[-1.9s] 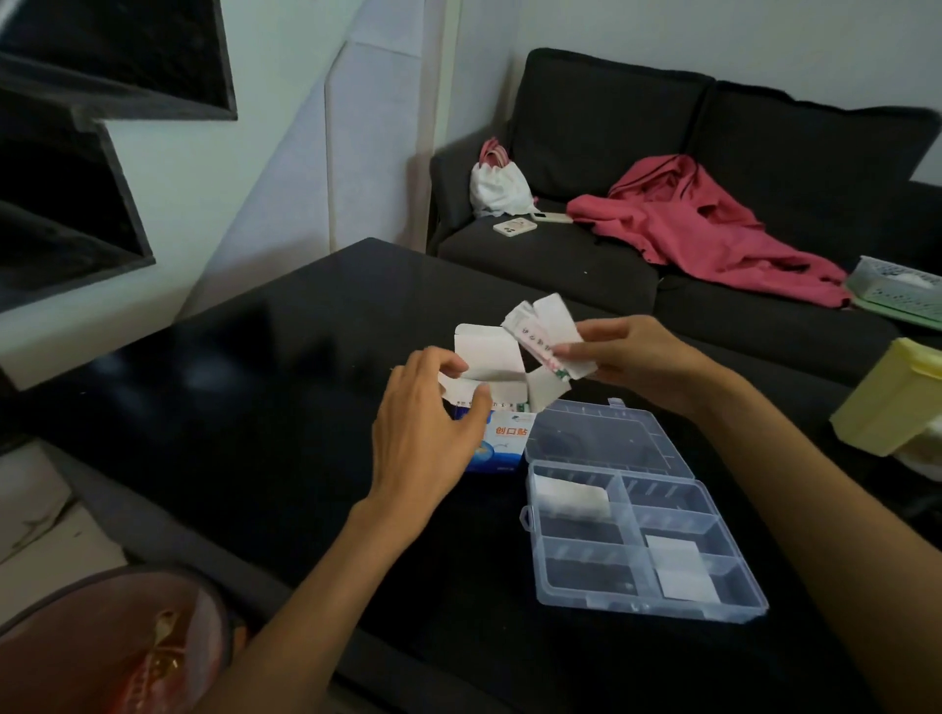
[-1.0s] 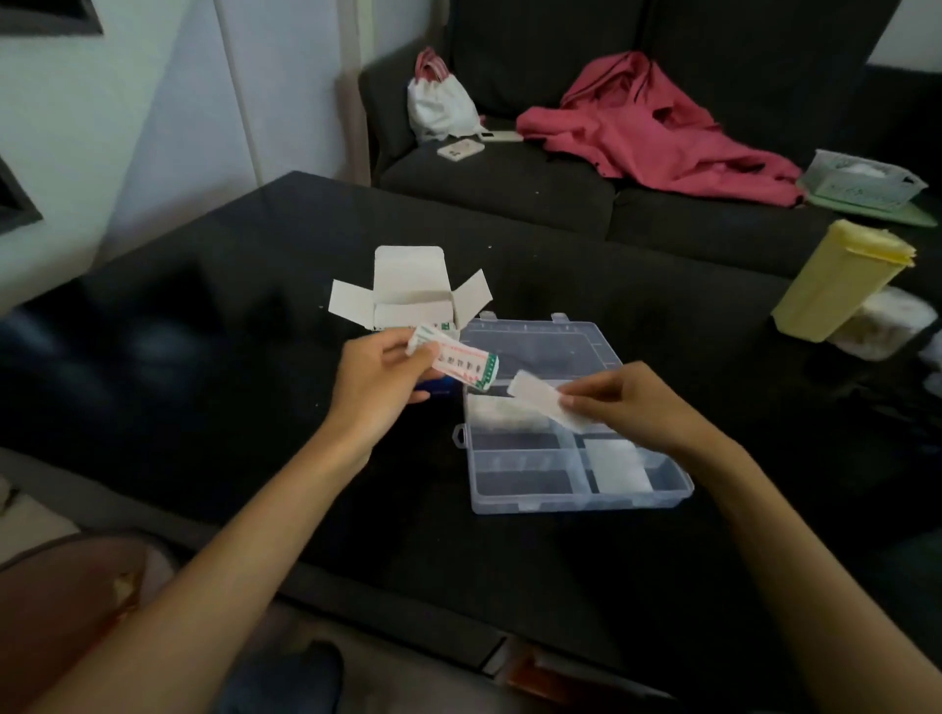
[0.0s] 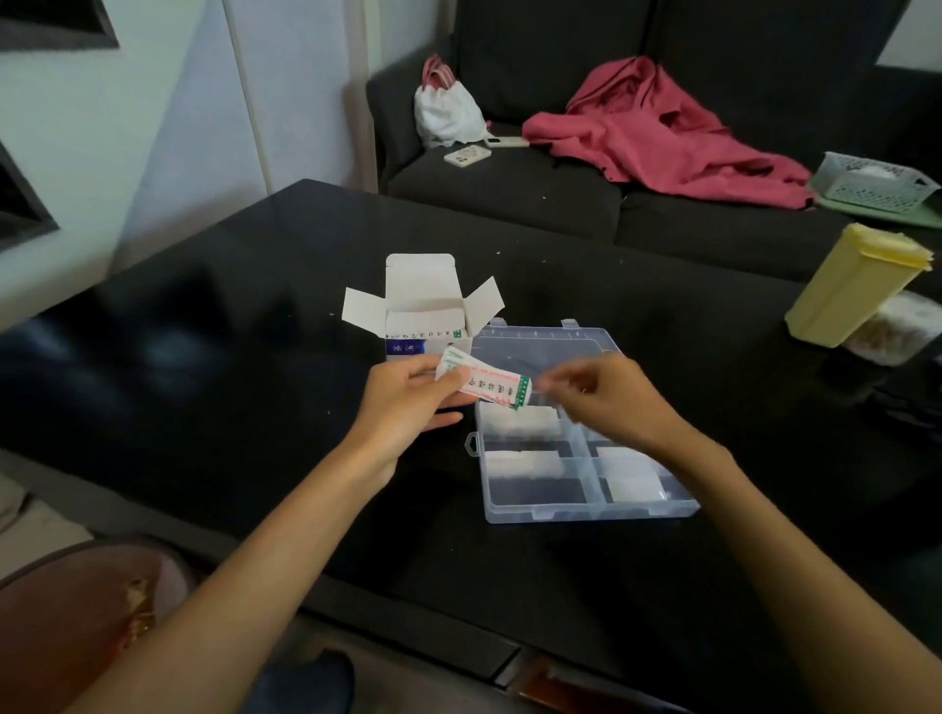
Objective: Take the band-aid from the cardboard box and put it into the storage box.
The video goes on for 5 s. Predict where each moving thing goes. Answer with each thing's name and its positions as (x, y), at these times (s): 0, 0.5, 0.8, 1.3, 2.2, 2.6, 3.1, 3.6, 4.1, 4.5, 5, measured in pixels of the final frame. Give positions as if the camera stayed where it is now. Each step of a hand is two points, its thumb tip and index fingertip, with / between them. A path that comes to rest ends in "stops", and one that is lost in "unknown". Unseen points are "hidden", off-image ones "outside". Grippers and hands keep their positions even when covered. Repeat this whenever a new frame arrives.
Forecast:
bunch of wrapped band-aids: (484, 380) (537, 388) (534, 390) (487, 396) (466, 372) (471, 376) (484, 385) (509, 388) (531, 443) (525, 447) (531, 457)
single wrapped band-aid: hidden hidden hidden (559, 385) (524, 461) (522, 457) (522, 452) (522, 452) hidden hidden hidden
single wrapped band-aid: hidden hidden hidden hidden hidden hidden hidden (553, 342) (597, 402) (529, 431) (530, 433)
left hand: (465, 370)/(467, 359) (516, 392)/(521, 377) (513, 393)/(510, 382) (473, 386)/(473, 372) (450, 362)/(448, 350) (453, 366)/(451, 352) (464, 376)/(466, 364) (484, 387)/(494, 365) (516, 418)/(503, 420) (510, 425)/(524, 412) (514, 436)/(515, 438)
right hand: (532, 379)/(525, 383) (556, 389)/(547, 389) (555, 388)/(548, 391) (572, 390)/(565, 378) (558, 448)/(530, 442) (564, 423)/(532, 446) (554, 411)/(526, 417) (581, 357)/(567, 349) (599, 406)/(586, 397) (560, 427)/(526, 425) (565, 445)/(581, 457)

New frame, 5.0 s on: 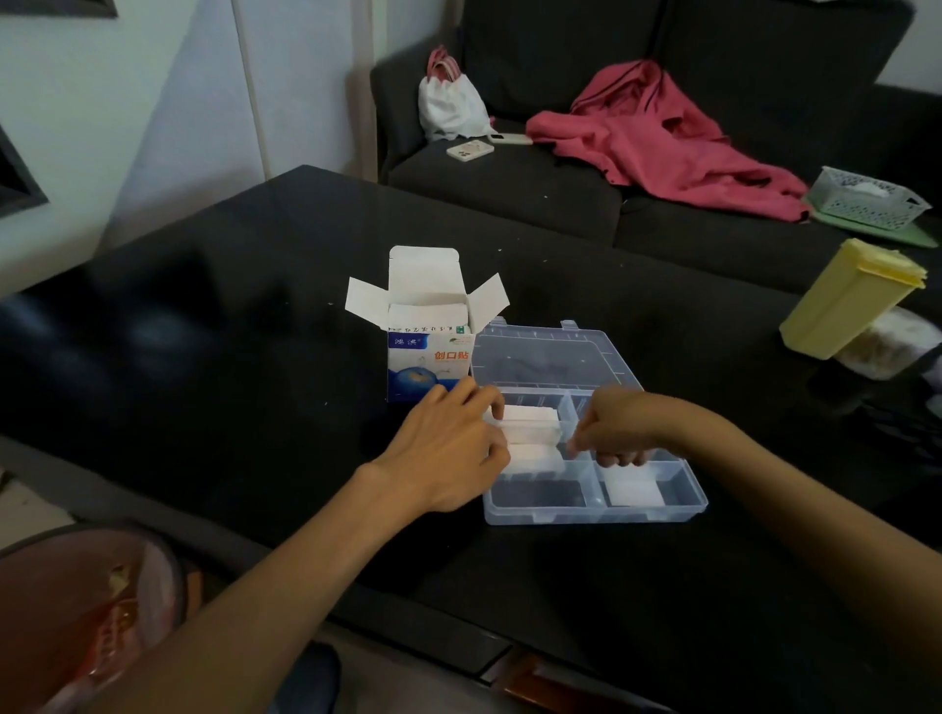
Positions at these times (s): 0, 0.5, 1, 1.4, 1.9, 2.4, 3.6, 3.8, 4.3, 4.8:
bunch of wrapped band-aids: hidden hidden hidden hidden hidden hidden (505, 335) (529, 395) (535, 379) (546, 391)
left hand: (514, 435)/(514, 437) (520, 444)/(506, 456) (480, 381)/(498, 387) (507, 421)/(497, 433) (505, 417)/(504, 422) (397, 323)/(387, 304) (449, 317)/(455, 323) (508, 348)/(522, 368) (510, 379)/(513, 359) (530, 395)/(534, 379)
right hand: (564, 446)/(579, 458) (527, 430)/(535, 410) (564, 413)/(555, 412) (542, 434)/(535, 424) (534, 437)/(530, 425) (445, 289)/(434, 284) (521, 357)/(507, 336) (535, 413)/(525, 398) (575, 394)/(567, 384) (561, 391)/(569, 348)

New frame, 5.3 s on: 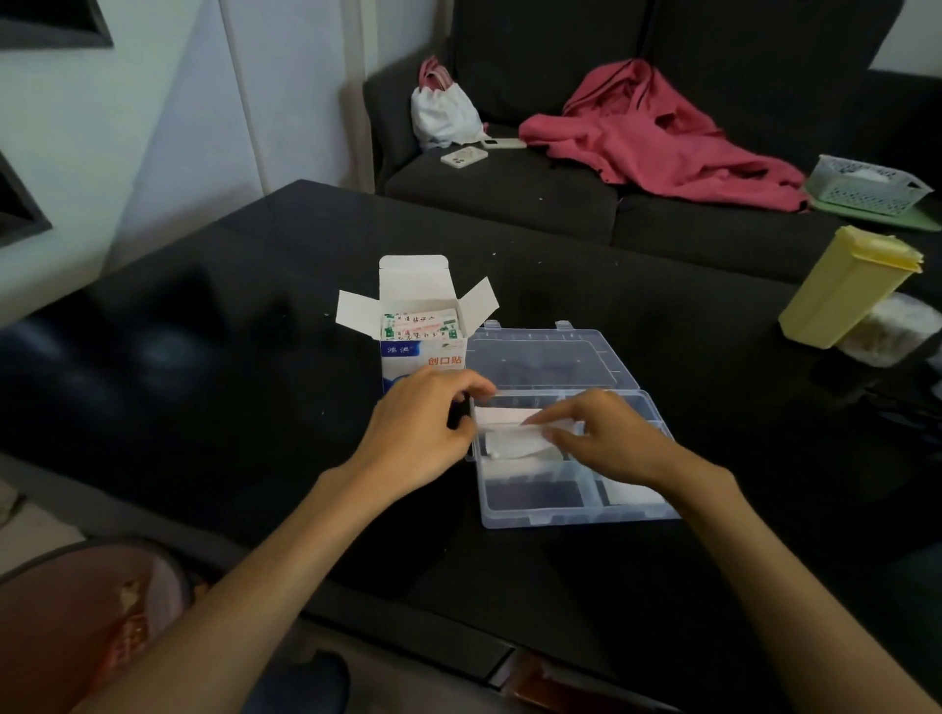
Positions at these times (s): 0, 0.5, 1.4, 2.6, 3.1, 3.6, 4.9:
bunch of wrapped band-aids: (521, 440) (519, 454) (531, 459) (517, 461) (517, 461) (517, 461) hidden
bunch of wrapped band-aids: hidden hidden hidden (413, 324) (424, 311) (507, 307) (531, 426)
left hand: (478, 415)/(499, 387) (503, 437)/(523, 421) (508, 441)/(506, 433) (382, 338)/(368, 307) (384, 332)/(378, 308) (423, 309)/(465, 368) (527, 435)/(530, 423)
right hand: (539, 425)/(519, 412) (530, 442)/(519, 433) (548, 435)/(562, 433) (423, 329)/(421, 319) (420, 301)/(424, 296) (518, 325)/(504, 307) (551, 415)/(547, 418)

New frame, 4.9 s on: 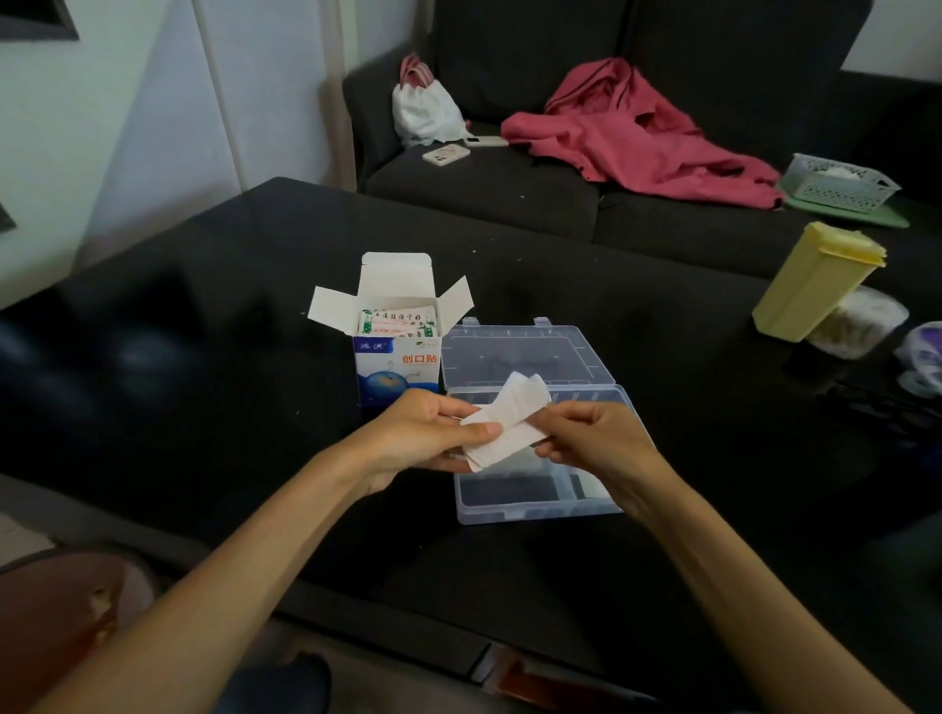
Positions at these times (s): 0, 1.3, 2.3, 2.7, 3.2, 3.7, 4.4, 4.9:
bunch of wrapped band-aids: (506, 421) (500, 448) (512, 455) (498, 456) stops
bunch of wrapped band-aids: hidden hidden hidden hidden hidden (386, 318) (389, 316) (446, 294)
left hand: (501, 430)/(505, 418) (492, 427)/(501, 414) (488, 425)/(478, 433) (473, 420)/(466, 415) (450, 347)/(437, 340) (370, 339)/(352, 313) (365, 332)/(350, 307) (367, 282)/(381, 318)
right hand: (525, 409)/(521, 413) (514, 426)/(503, 416) (518, 434)/(518, 425) (539, 423)/(544, 398) (510, 363)/(511, 358) (411, 333)/(410, 318) (409, 327)/(405, 313) (481, 314)/(471, 304)

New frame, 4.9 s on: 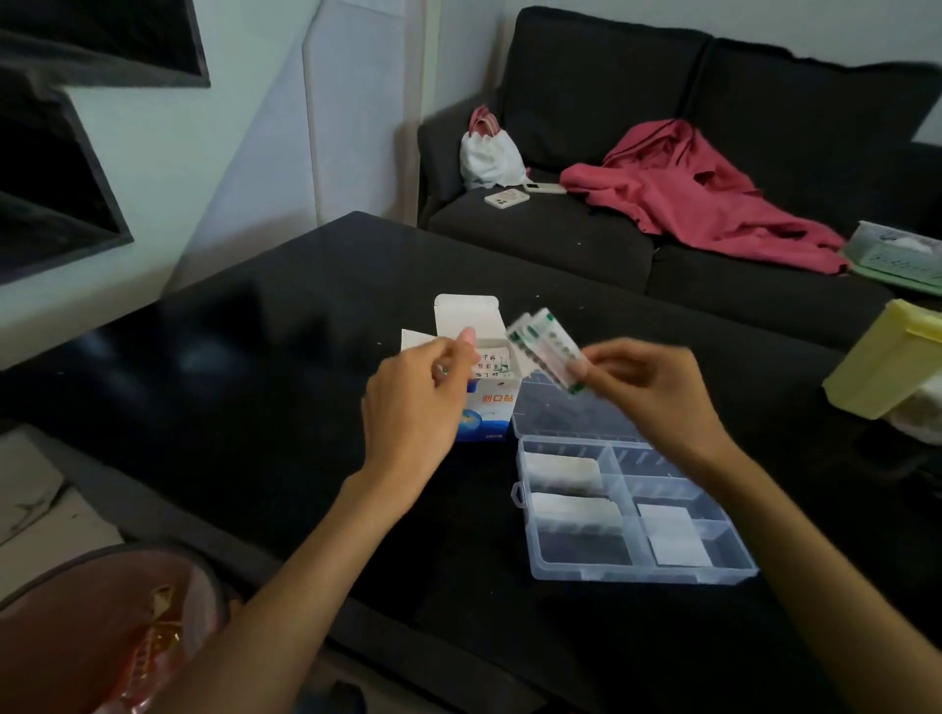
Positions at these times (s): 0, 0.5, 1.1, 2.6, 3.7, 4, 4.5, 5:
bunch of wrapped band-aids: (549, 350) (574, 457) (578, 498) (577, 513) (579, 494) stops
bunch of wrapped band-aids: hidden hidden hidden hidden (463, 360) (467, 360) (479, 344) (567, 345)
left hand: (474, 332)/(477, 364) (553, 448)/(562, 431) (567, 481)/(570, 460) (574, 503)/(547, 491) (448, 372)/(438, 346) (447, 369)/(437, 343) (448, 368)/(439, 342) (486, 344)/(538, 407)
right hand: (577, 372)/(569, 361) (591, 496)/(585, 430) (596, 480)/(586, 463) (615, 489)/(598, 488) (481, 371)/(478, 360) (476, 380)/(475, 361) (490, 339)/(489, 346) (598, 372)/(592, 356)

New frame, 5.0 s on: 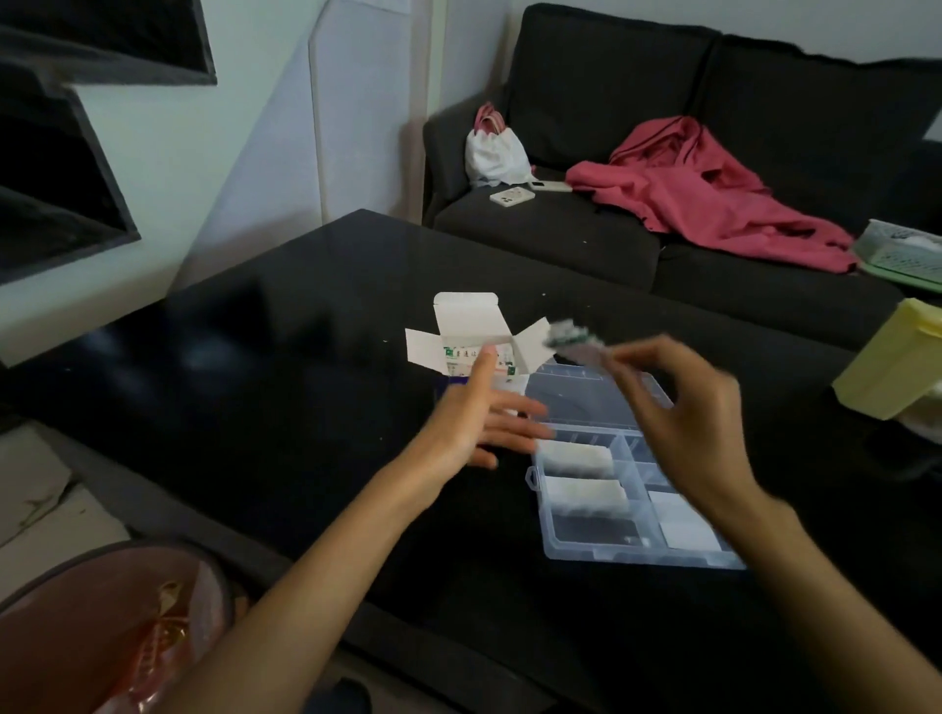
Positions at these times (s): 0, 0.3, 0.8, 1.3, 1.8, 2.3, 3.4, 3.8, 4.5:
bunch of wrapped band-aids: (577, 345) (568, 443) (599, 453) (583, 458) (529, 423) (528, 410) (576, 448) (528, 409) (559, 439)
few white wrapped band-aids: hidden hidden hidden (622, 427) (635, 434) (582, 455) (595, 459) stops
left hand: (495, 343)/(547, 407) (570, 441)/(574, 428) (594, 458)/(592, 429) (574, 456)/(582, 439) (521, 423)/(522, 395) (518, 408)/(518, 380) (569, 445)/(568, 424) (522, 407)/(518, 385) (560, 429)/(557, 413)
right hand: (609, 371)/(603, 355) (602, 471)/(593, 442) (616, 445)/(611, 440) (631, 434)/(628, 444) (647, 424)/(634, 411) (590, 431)/(581, 431) (597, 419)/(599, 439) (611, 433)/(595, 427) (582, 412)/(577, 418)

